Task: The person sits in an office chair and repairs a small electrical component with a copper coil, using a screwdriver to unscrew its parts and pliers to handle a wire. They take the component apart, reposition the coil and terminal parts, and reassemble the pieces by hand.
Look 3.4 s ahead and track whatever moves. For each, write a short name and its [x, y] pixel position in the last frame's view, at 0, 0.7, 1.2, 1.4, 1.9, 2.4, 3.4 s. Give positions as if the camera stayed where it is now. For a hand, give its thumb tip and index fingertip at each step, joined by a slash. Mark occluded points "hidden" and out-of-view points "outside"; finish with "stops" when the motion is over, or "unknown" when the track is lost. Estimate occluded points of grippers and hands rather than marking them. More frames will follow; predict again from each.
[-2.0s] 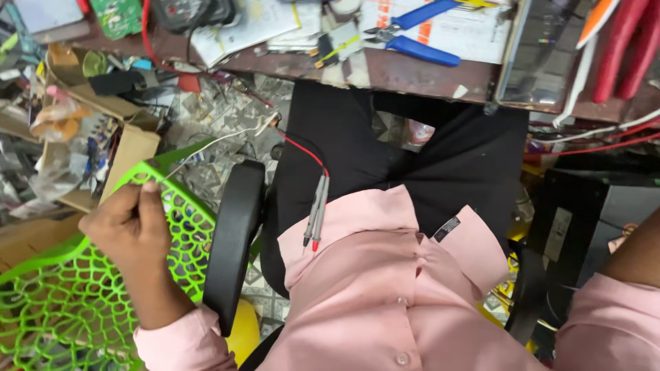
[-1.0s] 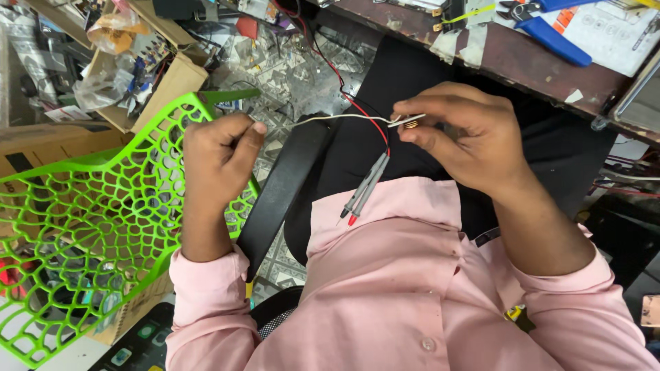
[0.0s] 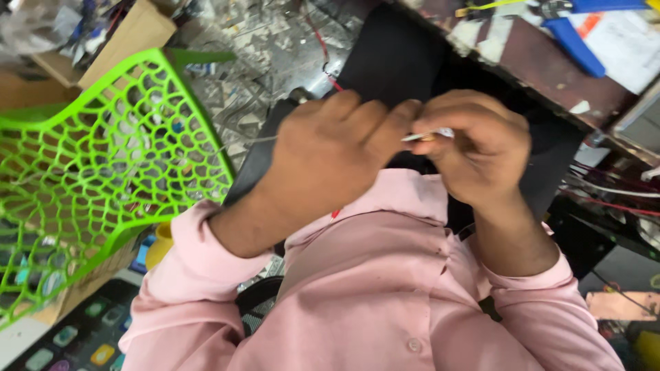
small metal component with copper coil and long wire: [421, 136] [320, 100] [330, 109] [344, 110] [351, 114] [362, 121] [371, 140]
blue-handled cutting pliers: [565, 21] [580, 11] [488, 89] [438, 132] [403, 154] [405, 158] [405, 163]
left hand: [386, 138]/[406, 103] [337, 122]/[330, 87] [359, 149]/[359, 51] [365, 152]/[374, 48] [375, 150]/[382, 46] [384, 150]/[388, 67] [414, 176]/[393, 100]
right hand: [413, 141]/[428, 119] [565, 48]/outside [556, 52]/[573, 11] [440, 146]/[429, 101] [406, 166]/[391, 111] [408, 173]/[397, 117] [416, 187]/[401, 130]

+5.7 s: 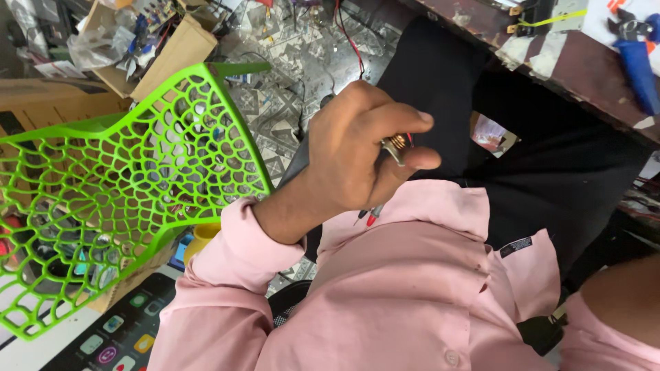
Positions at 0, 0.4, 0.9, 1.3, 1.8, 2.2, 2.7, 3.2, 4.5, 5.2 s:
small metal component with copper coil and long wire: [395, 145] [414, 146] [420, 154] [424, 165] hidden hidden hidden hidden [357, 173] [316, 217]
yellow-handled screwdriver: hidden [482, 177] [473, 190] [472, 200] [453, 191] [447, 188] [438, 189] [432, 189] [384, 182] [340, 209]
left hand: [441, 166]/[420, 116] [447, 152]/[441, 107] [450, 168]/[449, 119] [445, 169]/[450, 141] [452, 183]/[470, 153] [452, 183]/[468, 160] [442, 181]/[465, 164] [420, 176]/[459, 168] [364, 196]/[350, 157] [344, 225]/[295, 218]
right hand: [600, 138]/[625, 106] [480, 182]/[485, 149] [489, 190]/[455, 176] [484, 191]/[442, 171] [468, 199]/[438, 168] [461, 197]/[432, 171] [451, 198]/[423, 177] [445, 203]/[422, 175] [395, 197]/[389, 167] [356, 223]/[353, 206]

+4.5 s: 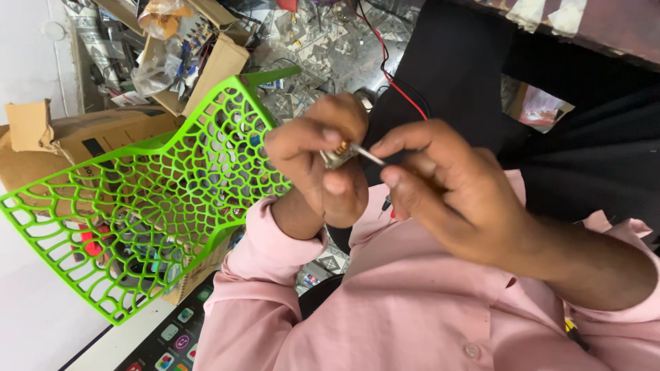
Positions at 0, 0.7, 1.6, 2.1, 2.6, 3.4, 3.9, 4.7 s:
small metal component with copper coil and long wire: [338, 153] [298, 199] [129, 249] hidden hidden [440, 159] [425, 148] [428, 156]
yellow-handled screwdriver: [382, 163] [340, 194] [404, 167] [648, 184] [576, 192] [504, 201] [475, 183] [475, 189]
left hand: [347, 175]/[330, 137] [329, 207]/[274, 201] [31, 293]/[94, 241] outside outside [422, 91]/[462, 174] [406, 79]/[435, 175] [406, 94]/[438, 178]
right hand: [394, 178]/[386, 147] [358, 208]/[352, 191] [369, 162]/[362, 151] [623, 236]/[622, 144] outside [507, 209]/[531, 199] [482, 187]/[497, 178] [483, 194]/[501, 188]

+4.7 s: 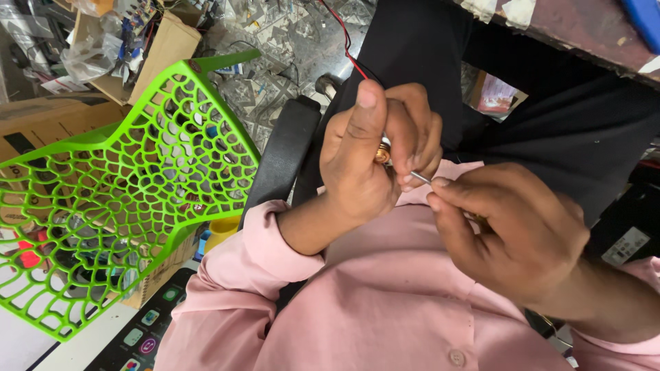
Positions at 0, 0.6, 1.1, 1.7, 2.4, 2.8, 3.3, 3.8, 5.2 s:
small metal component with copper coil and long wire: [383, 153] [388, 143] [387, 142] [387, 144] [408, 88] [433, 135] [455, 248] hidden [533, 248]
yellow-handled screwdriver: [429, 182] [451, 179] [447, 178] [443, 174] [531, 133] [531, 175] [568, 240] hidden [587, 281]
left hand: [358, 89]/[393, 173] [362, 79]/[400, 161] [364, 75]/[395, 161] [367, 76]/[389, 163] [381, 87]/[434, 55] [442, 180]/[423, 107] [471, 293]/[471, 269] unknown
right hand: [437, 187]/[452, 182] [426, 175]/[442, 167] [419, 172]/[448, 169] [415, 166]/[445, 166] [501, 135]/[518, 117] [508, 184]/[515, 144] [604, 279]/[611, 228] outside [560, 276]/[553, 256]

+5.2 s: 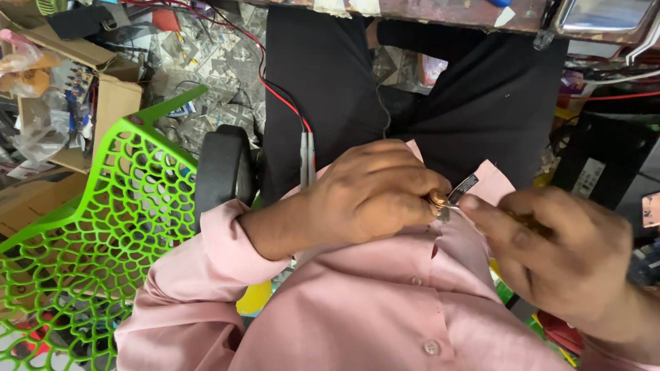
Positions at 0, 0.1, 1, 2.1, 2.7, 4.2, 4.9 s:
small metal component with copper coil and long wire: [438, 200] [439, 201] [440, 202] [434, 206] [435, 209] [420, 254] [411, 265]
yellow-handled screwdriver: [510, 217] [503, 218] hidden [446, 216] [444, 218] hidden hidden
left hand: [426, 217]/[426, 208] [432, 222]/[430, 209] [431, 207]/[420, 211] [445, 214]/[422, 211] [448, 219]/[427, 218] [417, 261]/[408, 241] [410, 270]/[408, 255]
right hand: [491, 220]/[472, 203] [491, 226]/[459, 200] [485, 226]/[455, 200] [458, 219]/[453, 219] [457, 217]/[454, 220] [437, 256]/[429, 262] [415, 266]/[426, 268]

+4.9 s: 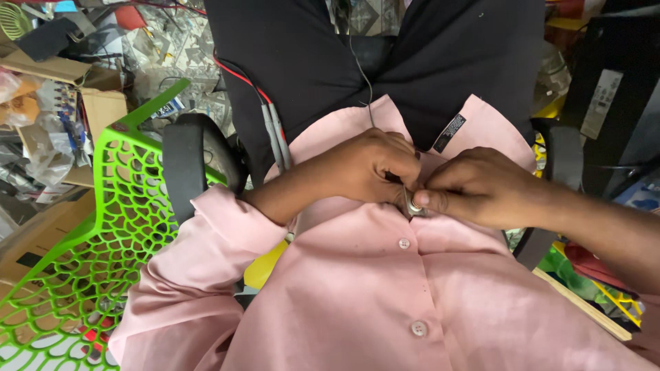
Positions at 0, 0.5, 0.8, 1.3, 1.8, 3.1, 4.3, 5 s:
small metal component with copper coil and long wire: [415, 204] [416, 208] [416, 203] [417, 187] [421, 183] [421, 191] [413, 202] [410, 211]
left hand: [412, 208]/[407, 193] [411, 210]/[387, 193] [413, 208]/[396, 192] [413, 200]/[419, 178] [427, 200]/[416, 176] [411, 193]/[408, 182] [407, 205]/[404, 186] [408, 213]/[396, 192]
right hand: [418, 204]/[434, 207] [423, 206]/[428, 214] [422, 200]/[428, 209] [450, 199]/[452, 208] [438, 192]/[449, 215] [438, 196]/[453, 216] [436, 195]/[438, 214] [419, 206]/[429, 223]

